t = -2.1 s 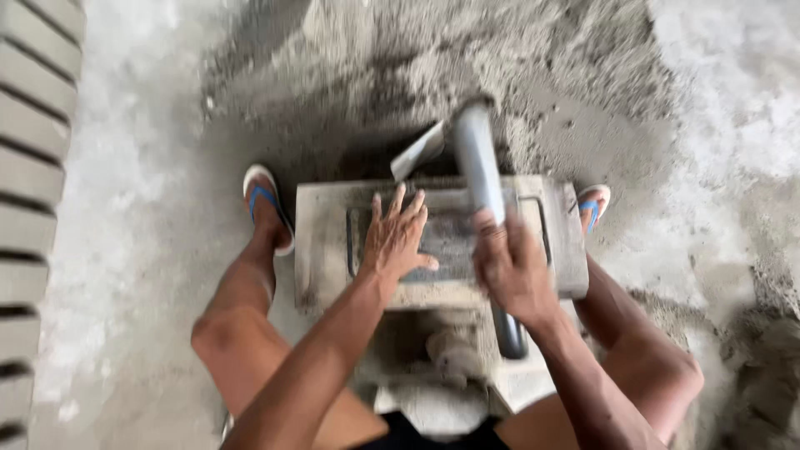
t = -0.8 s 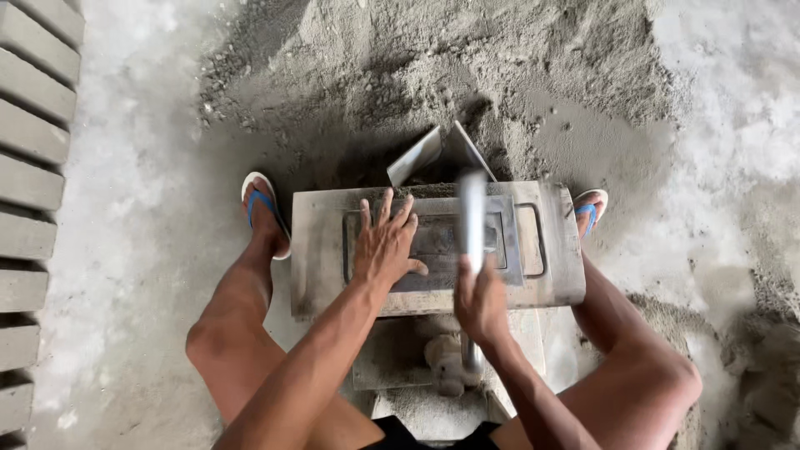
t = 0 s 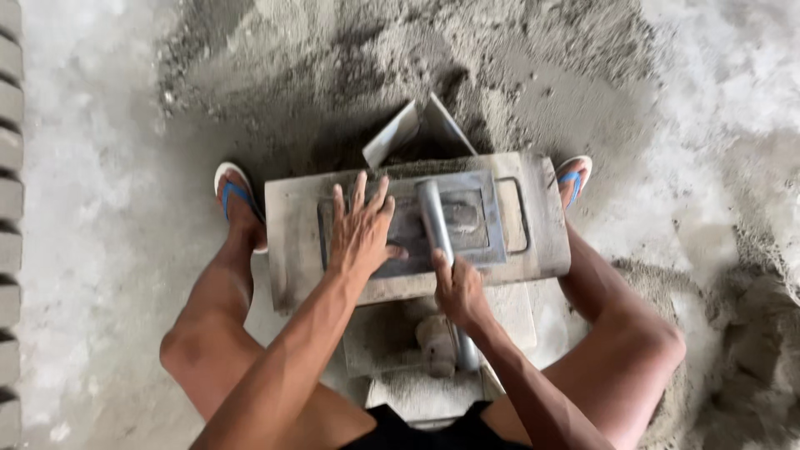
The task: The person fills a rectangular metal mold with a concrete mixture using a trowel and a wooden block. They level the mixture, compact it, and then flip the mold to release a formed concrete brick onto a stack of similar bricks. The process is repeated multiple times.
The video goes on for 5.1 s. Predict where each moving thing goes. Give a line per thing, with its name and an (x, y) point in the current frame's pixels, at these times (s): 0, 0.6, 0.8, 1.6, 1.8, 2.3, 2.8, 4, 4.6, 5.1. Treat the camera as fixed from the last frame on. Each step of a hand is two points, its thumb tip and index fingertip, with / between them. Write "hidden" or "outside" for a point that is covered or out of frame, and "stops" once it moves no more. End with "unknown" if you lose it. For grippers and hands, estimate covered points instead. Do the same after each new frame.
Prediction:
steel pipe: (448, 273) (558, 209) (546, 201) (552, 199) stops
rectangular metal mold with handles: (425, 225) (435, 221) (434, 220) (477, 342) (475, 343) (463, 341) (449, 331) (428, 336) stops
metal mold lid with handle: (422, 225) (434, 222) (434, 222) (475, 348) (475, 351) (470, 352) (464, 391) (471, 347) (298, 225) (315, 238)
left hand: (410, 265)/(392, 208) (344, 191)/(337, 197) (344, 190)/(338, 198) (388, 287)/(386, 302) (376, 317)/(375, 334) (372, 315)/(373, 336) (375, 324)/(377, 332) (496, 375)/(471, 331) (324, 229)/(295, 238) (362, 310)/(387, 317)
right hand: (440, 260)/(444, 291) (541, 206)/(563, 223) (535, 209)/(558, 210) (580, 304)/(569, 308) (577, 293)/(574, 322) (557, 303)/(558, 306) (516, 317)/(523, 321) (553, 358)/(545, 315) (322, 210)/(306, 179) (578, 306)/(555, 307)

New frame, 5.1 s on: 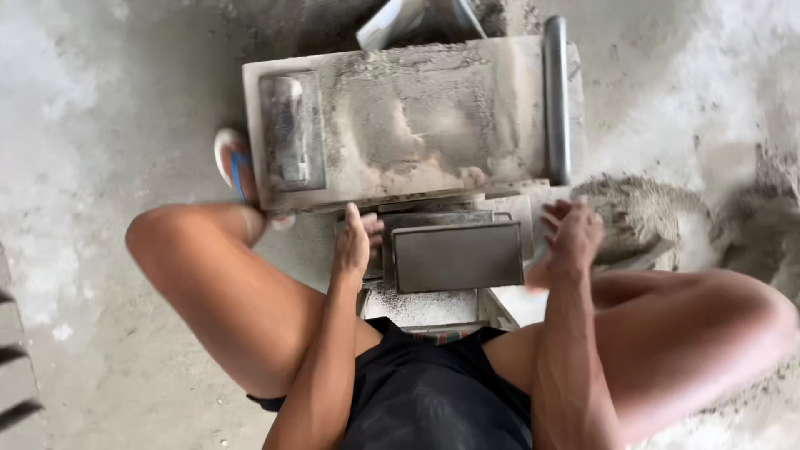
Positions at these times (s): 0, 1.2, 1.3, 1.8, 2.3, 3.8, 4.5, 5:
concrete brick: (458, 256) hidden hidden hidden hidden outside outside outside

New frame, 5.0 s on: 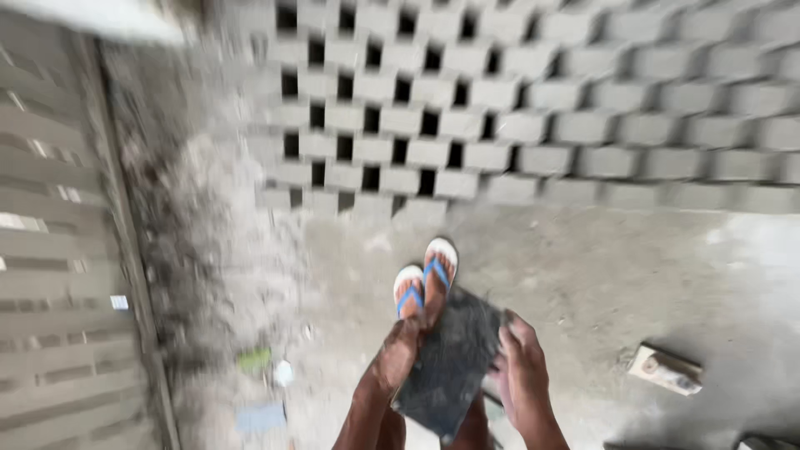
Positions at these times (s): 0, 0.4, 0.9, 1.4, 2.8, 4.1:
black rectangular base plate: (450, 363) outside outside outside outside outside
left hand: (420, 330)/(437, 326) outside outside outside outside outside
right hand: (502, 333)/(503, 319) outside outside outside outside outside

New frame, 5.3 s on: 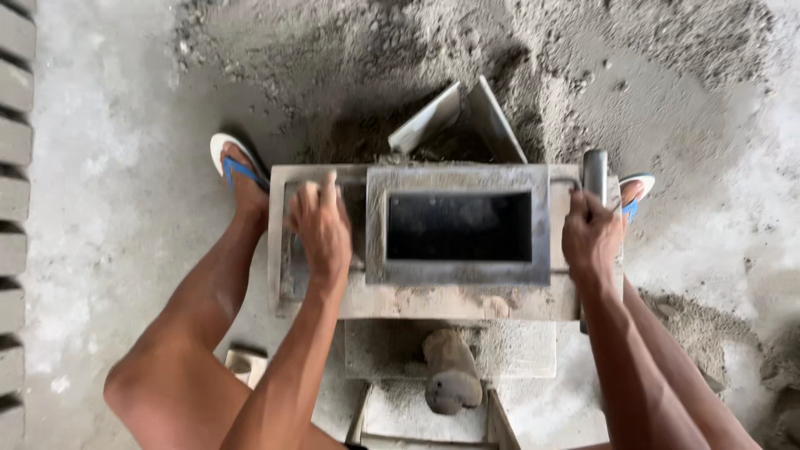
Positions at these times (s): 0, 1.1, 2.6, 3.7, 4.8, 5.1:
pale wide scraper: (425, 120) outside (406, 78) (435, 118) (366, 87) (353, 98)
gray metal scraper: (498, 121) outside (496, 88) (579, 117) (467, 135) (473, 135)
left hand: (338, 203)/(336, 189) outside (403, 114)/(402, 122) (415, 151)/(412, 143) (359, 111)/(355, 108) (347, 124)/(341, 130)
right hand: (581, 206)/(568, 224) outside (490, 107)/(487, 126) (594, 144)/(581, 176) (474, 128)/(481, 134) (480, 129)/(463, 123)

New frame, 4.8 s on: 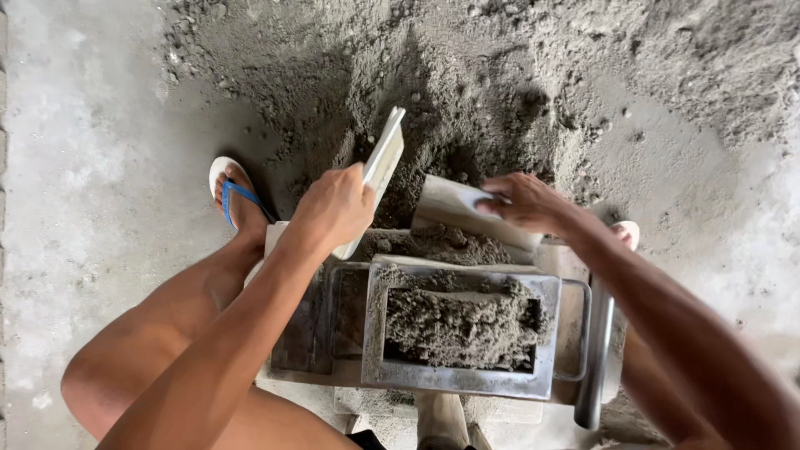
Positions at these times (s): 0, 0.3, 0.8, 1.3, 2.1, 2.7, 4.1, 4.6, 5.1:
pale wide scraper: (374, 177) (360, 202) (406, 284) (408, 303) (365, 216) (336, 150) (329, 199) (342, 231) (429, 290)
gray metal scraper: (478, 219) (485, 229) (469, 339) (594, 365) (591, 181) (439, 194) (454, 218) (465, 233) (476, 358)
left hand: (364, 200)/(360, 185) (352, 227)/(344, 218) (392, 346)/(381, 312) (398, 369)/(392, 337) (357, 230)/(346, 246) (326, 153)/(313, 174) (315, 212)/(304, 235) (331, 248)/(326, 262) (390, 357)/(395, 311)
right hand: (486, 211)/(492, 215) (493, 223)/(475, 208) (513, 353)/(467, 342) (582, 427)/(580, 381) (619, 204)/(635, 221) (457, 196)/(444, 194) (464, 207)/(449, 197) (476, 229)/(455, 212) (541, 369)/(490, 348)

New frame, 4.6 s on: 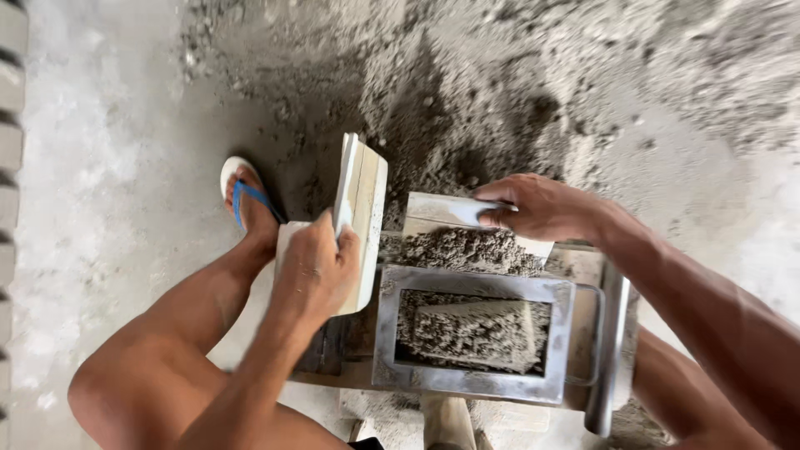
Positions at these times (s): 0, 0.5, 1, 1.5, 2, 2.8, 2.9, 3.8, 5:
pale wide scraper: (358, 222) (443, 293) (466, 309) (446, 297) (441, 346) (323, 323) (331, 320) (433, 166) (433, 166)
gray metal scraper: (478, 229) (488, 347) (556, 449) (577, 375) (521, 329) (643, 384) (610, 386) (505, 163) (505, 163)
left hand: (346, 239)/(341, 254) (401, 349)/(407, 305) (424, 345)/(436, 306) (406, 331)/(424, 296) (445, 400)/(423, 349) (314, 348)/(301, 324) (325, 332)/(319, 338) (367, 188)/(362, 198) (197, 383)/(173, 368)
right hand: (488, 224)/(467, 208) (553, 362)/(502, 341) outside/(580, 446) (605, 402)/(580, 385) (552, 400)/(551, 352) (646, 413)/(651, 431) (612, 398)/(605, 406) (601, 220)/(598, 205) (139, 382)/(138, 387)

